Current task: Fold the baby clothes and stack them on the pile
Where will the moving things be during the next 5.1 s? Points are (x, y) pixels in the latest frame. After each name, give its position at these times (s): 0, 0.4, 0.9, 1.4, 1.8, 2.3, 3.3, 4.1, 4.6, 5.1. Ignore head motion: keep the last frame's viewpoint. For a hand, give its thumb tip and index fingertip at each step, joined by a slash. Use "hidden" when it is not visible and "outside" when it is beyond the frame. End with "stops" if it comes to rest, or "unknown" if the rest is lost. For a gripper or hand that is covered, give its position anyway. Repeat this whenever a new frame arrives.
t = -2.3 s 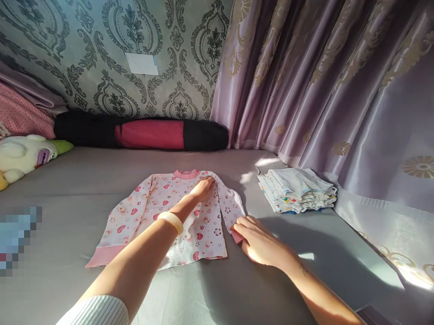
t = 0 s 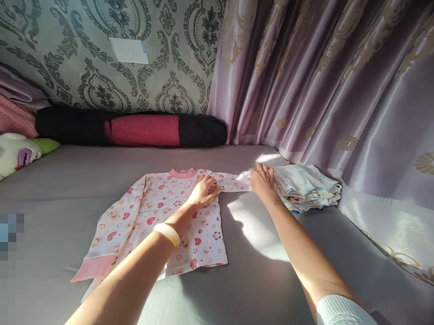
left hand: (219, 187)/(218, 186) (219, 197)/(219, 194) (217, 193)/(218, 197) (212, 187)/(216, 181) (215, 186)/(216, 179) (213, 197)/(216, 192) (221, 257)/(219, 259) (228, 257)/(224, 261) (195, 242)/(187, 209) (194, 243)/(192, 213)
right hand: (254, 177)/(248, 176) (222, 176)/(217, 172) (225, 173)/(219, 171) (223, 180)/(219, 177) (232, 183)/(232, 176) (237, 181)/(236, 175) (222, 194)/(214, 197) (220, 193)/(214, 197) (190, 188)/(195, 178) (192, 180)/(197, 170)

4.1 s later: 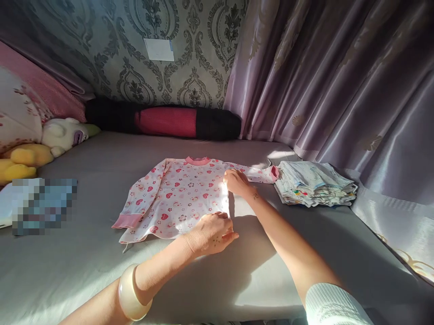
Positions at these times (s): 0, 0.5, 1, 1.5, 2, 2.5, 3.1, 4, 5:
left hand: (232, 231)/(228, 235) (205, 217)/(199, 191) (203, 217)/(203, 194) (152, 210)/(151, 200) (135, 215)/(141, 216) (110, 192)/(122, 189) (96, 161)/(102, 157) (103, 157)/(103, 154) (148, 204)/(145, 207)
right hand: (230, 181)/(223, 184) (203, 174)/(208, 166) (204, 168)/(210, 160) (201, 169)/(205, 159) (174, 176)/(176, 169) (173, 176)/(176, 169) (173, 176)/(175, 169) (158, 167)/(164, 160) (170, 223)/(165, 212)

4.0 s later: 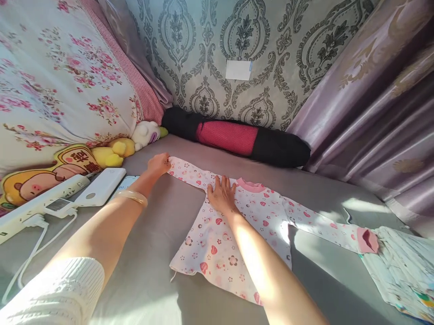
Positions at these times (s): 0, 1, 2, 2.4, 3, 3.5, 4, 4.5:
left hand: (168, 162)/(168, 159) (201, 231)/(195, 231) (187, 256)/(186, 230) (196, 240)/(194, 227) (227, 231)/(228, 213) (233, 202)/(229, 190) stops
right hand: (211, 185)/(217, 177) (222, 267)/(214, 246) (306, 321)/(284, 318) (296, 293)/(281, 298) (253, 245)/(252, 226) (253, 215)/(255, 203) (277, 212)/(280, 203) (306, 221)/(306, 217)

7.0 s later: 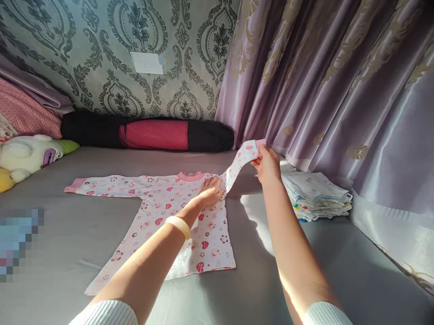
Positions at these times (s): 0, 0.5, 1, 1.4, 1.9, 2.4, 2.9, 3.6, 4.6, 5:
right hand: (260, 141)/(260, 149) (239, 138)/(239, 147) (233, 144)/(233, 151) (220, 155)/(221, 159) (196, 168)/(197, 170) unknown

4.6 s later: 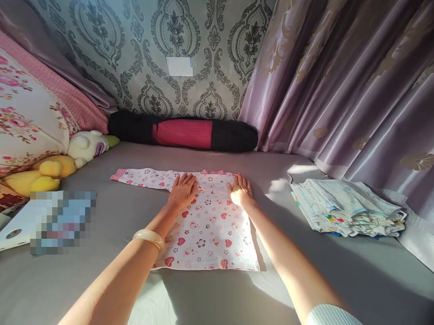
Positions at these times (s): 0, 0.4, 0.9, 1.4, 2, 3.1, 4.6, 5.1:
left hand: (196, 186)/(198, 179) (196, 184)/(197, 178) (198, 187)/(197, 179) (198, 187)/(199, 181) (196, 186)/(197, 180) (181, 180)/(185, 173) (196, 186)/(198, 182) (196, 187)/(198, 182)
right hand: (229, 184)/(236, 177) (228, 184)/(237, 177) (228, 182)/(236, 174) (213, 187)/(219, 177) (210, 184)/(215, 175) (196, 182)/(200, 174) (223, 187)/(223, 179) (251, 194)/(249, 196)

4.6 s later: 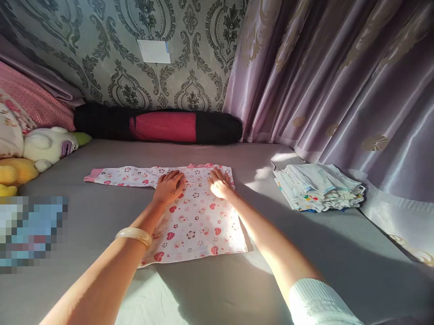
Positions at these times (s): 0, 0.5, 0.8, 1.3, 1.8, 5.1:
pink patterned long-sleeved baby shirt: (196, 210) (197, 209) (196, 209) (196, 208) (196, 208) (187, 210)
left hand: (183, 180)/(185, 176) (183, 181)/(185, 176) (183, 180)/(184, 176) (183, 180)/(184, 176) (184, 180)/(184, 174) (105, 137)/(101, 133)
right hand: (210, 178)/(211, 171) (238, 182)/(237, 185) (234, 190)/(234, 189) (235, 188)/(233, 185) (222, 180)/(221, 172) (154, 177)/(164, 171)

